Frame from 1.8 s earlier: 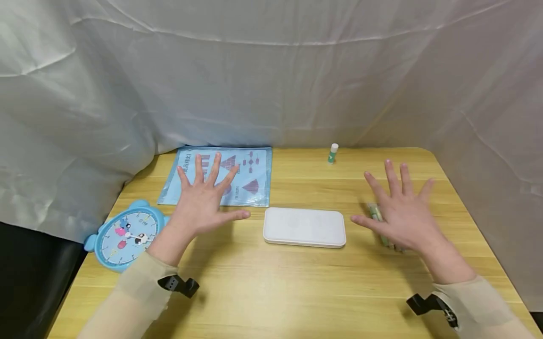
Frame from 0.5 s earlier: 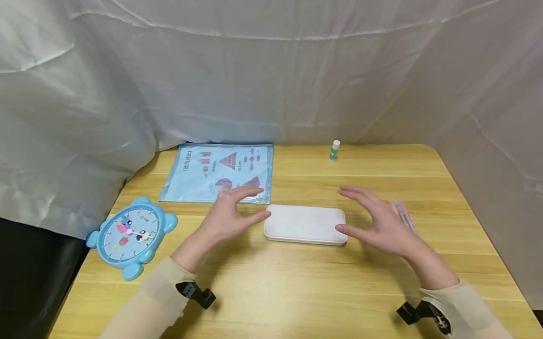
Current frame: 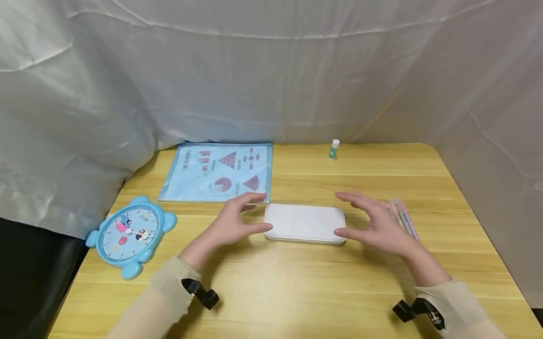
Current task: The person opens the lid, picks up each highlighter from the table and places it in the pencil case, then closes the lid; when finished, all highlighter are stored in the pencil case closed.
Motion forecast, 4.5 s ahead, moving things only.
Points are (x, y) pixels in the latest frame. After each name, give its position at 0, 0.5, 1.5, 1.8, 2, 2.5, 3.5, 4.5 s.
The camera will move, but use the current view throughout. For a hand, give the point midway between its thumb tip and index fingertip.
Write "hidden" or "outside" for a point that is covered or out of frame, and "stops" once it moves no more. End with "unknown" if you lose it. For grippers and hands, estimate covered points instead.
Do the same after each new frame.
left hand: (271, 212) (276, 218) (279, 220) (279, 221) (279, 221) (279, 221) (278, 219) (276, 217)
right hand: (337, 214) (331, 222) (318, 222) (319, 222) (318, 223) (317, 224) (319, 215) (335, 187)

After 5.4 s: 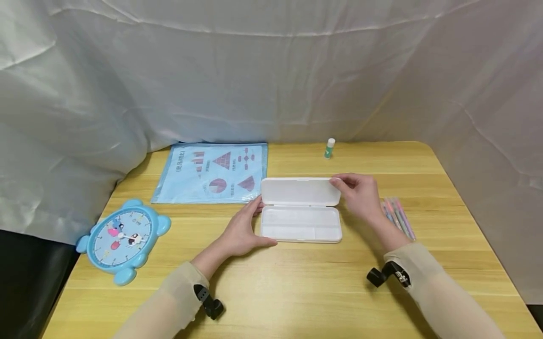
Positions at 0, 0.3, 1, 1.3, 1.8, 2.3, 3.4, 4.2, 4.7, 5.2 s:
right hand: (332, 179) (331, 177) (331, 175) (331, 175) (331, 175) (330, 176) (345, 172) (382, 183) (382, 203) (374, 224)

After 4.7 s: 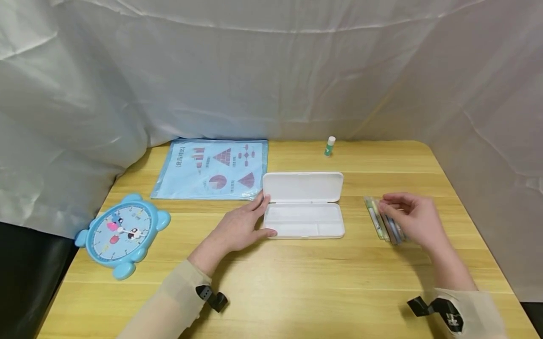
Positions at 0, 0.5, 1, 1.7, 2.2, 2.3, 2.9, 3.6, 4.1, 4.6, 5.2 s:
green highlighter: (374, 218) (372, 216) (366, 216) (365, 196) (349, 191) (346, 191) (314, 200) (295, 213) (295, 219) stops
right hand: (382, 202) (373, 222) (369, 226) (371, 206) (356, 197) (352, 197) (322, 203) (303, 214) (302, 217) (309, 215) (334, 205)

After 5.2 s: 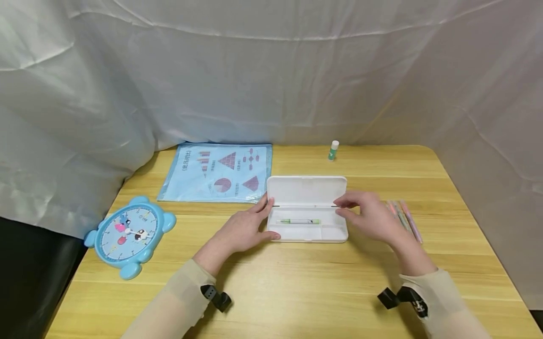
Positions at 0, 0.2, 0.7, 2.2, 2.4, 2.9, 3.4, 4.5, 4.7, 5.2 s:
yellow highlighter: (382, 222) (382, 222) (382, 222) (374, 223) (373, 218) (370, 192) (344, 189) (299, 208) (298, 214) (298, 218)
right hand: (337, 208) (352, 205) (385, 212) (381, 237) (382, 231) (378, 202) (355, 196) (313, 211) (310, 214) (310, 218)

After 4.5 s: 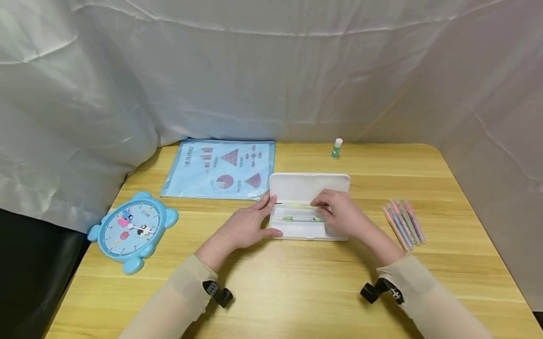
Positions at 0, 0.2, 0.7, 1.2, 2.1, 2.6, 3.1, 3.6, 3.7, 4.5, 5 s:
orange highlighter: (395, 229) (395, 229) (395, 229) (395, 229) (395, 229) (395, 229) (395, 229) (394, 228) (392, 227) (383, 213) (354, 204)
right hand: (316, 209) (313, 212) (312, 216) (314, 214) (365, 198) (391, 205) (399, 224) (395, 238) (394, 239) (389, 218) (361, 206)

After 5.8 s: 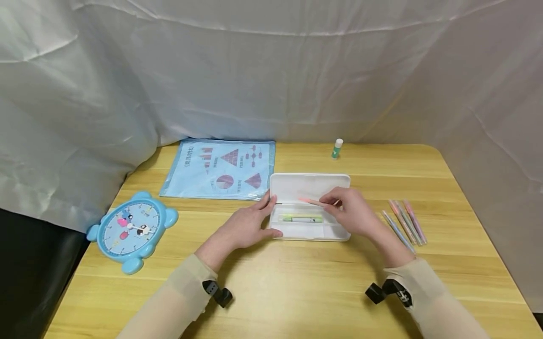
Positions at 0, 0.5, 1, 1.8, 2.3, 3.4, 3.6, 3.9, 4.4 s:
orange highlighter: (317, 203) (300, 208) stops
right hand: (323, 205) (309, 209) (309, 213) (316, 209) (354, 204) (404, 239) (403, 241) (402, 242) (397, 231)

